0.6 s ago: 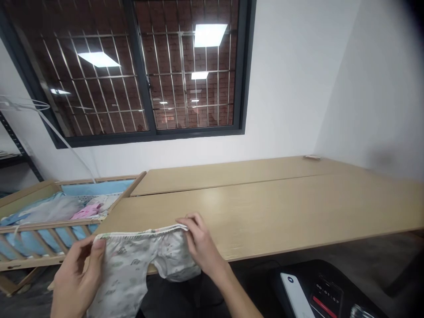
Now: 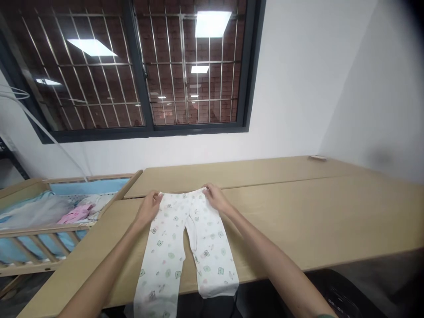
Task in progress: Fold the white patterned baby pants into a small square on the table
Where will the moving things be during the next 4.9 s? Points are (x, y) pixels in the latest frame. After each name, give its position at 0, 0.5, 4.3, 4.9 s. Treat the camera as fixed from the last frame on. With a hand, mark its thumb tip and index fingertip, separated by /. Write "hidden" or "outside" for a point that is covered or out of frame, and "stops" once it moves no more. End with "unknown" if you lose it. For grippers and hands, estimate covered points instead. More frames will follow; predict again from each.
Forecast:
white patterned baby pants: (186, 234) (192, 217) (178, 225) (180, 228)
left hand: (162, 193)/(161, 197) (174, 192)/(172, 195) (181, 269)/(180, 251) (167, 285)/(173, 268)
right hand: (205, 189)/(201, 189) (206, 189)/(204, 189) (176, 197)/(169, 191) (190, 288)/(183, 261)

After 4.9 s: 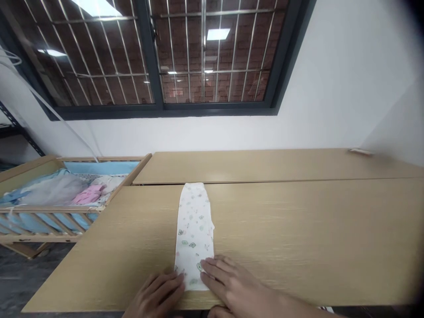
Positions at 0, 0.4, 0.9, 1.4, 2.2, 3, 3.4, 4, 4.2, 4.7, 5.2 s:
white patterned baby pants: (195, 233) (201, 244) (199, 214) (201, 212) (200, 216) (201, 218) (201, 212) (198, 207) (202, 207) stops
right hand: outside/(199, 277) (216, 307)/(209, 308) (205, 191)/(205, 190) (199, 196)/(196, 184) (192, 201)/(187, 192) (218, 240)/(211, 236) (213, 201)/(210, 201) (204, 210)/(199, 193) (201, 218)/(195, 200) (209, 215)/(207, 198) (217, 216)/(205, 204)

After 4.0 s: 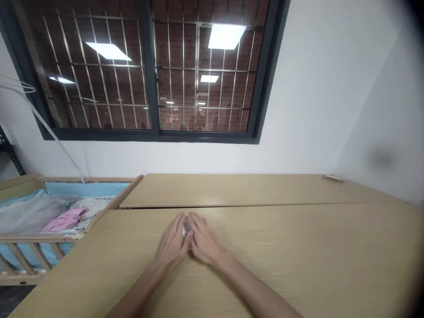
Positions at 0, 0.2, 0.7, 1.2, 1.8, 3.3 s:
white patterned baby pants: (185, 231) (189, 232) (187, 237) (188, 234) (189, 244) (188, 246)
left hand: (189, 232)/(185, 215) (192, 242)/(187, 223) (184, 241)/(178, 222) (177, 241)/(185, 229) (181, 256)/(180, 243) (187, 272)/(183, 253)
right hand: (190, 235)/(186, 217) (187, 245)/(182, 225) (195, 241)/(194, 222) (204, 242)/(192, 228) (187, 227)/(189, 216) (187, 229)/(184, 214)

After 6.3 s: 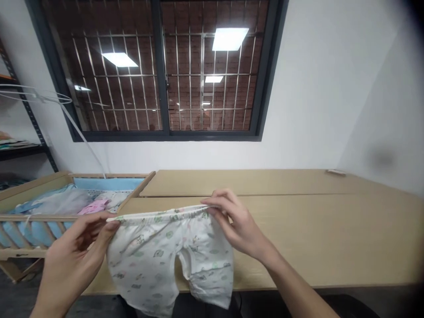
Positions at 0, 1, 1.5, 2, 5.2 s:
white patterned baby pants: (170, 256) (215, 219) (216, 218) (211, 218) (213, 216)
right hand: (213, 211)/(201, 204) (225, 204)/(223, 201) (228, 206)/(224, 203) (226, 201)/(223, 200) (224, 182)/(224, 183)

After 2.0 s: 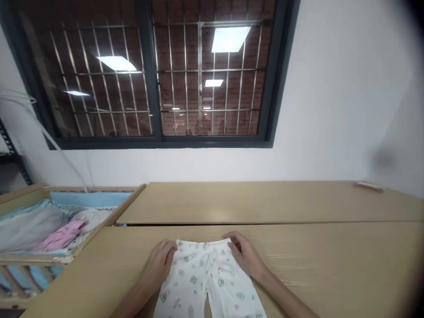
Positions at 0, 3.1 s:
white patterned baby pants: (207, 284) outside
left hand: (173, 248)/(177, 251) outside/(181, 308)
right hand: (231, 241)/(226, 238) (227, 216)/(227, 215)

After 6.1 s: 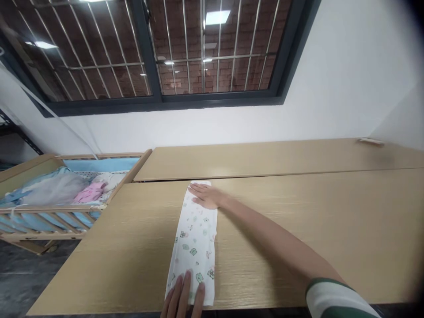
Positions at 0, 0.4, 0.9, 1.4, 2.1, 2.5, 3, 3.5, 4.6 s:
white patterned baby pants: (195, 238) (202, 231) (203, 228) (211, 245) (210, 218) (209, 211) (210, 220) (205, 215) (206, 203)
right hand: (192, 200)/(187, 190) (197, 190)/(190, 183) (211, 283)/(205, 265) (239, 286)/(226, 289) (214, 191)/(214, 186) (194, 248)/(179, 233) (197, 206)/(189, 194) (216, 237)/(212, 218) (215, 193)/(217, 188)

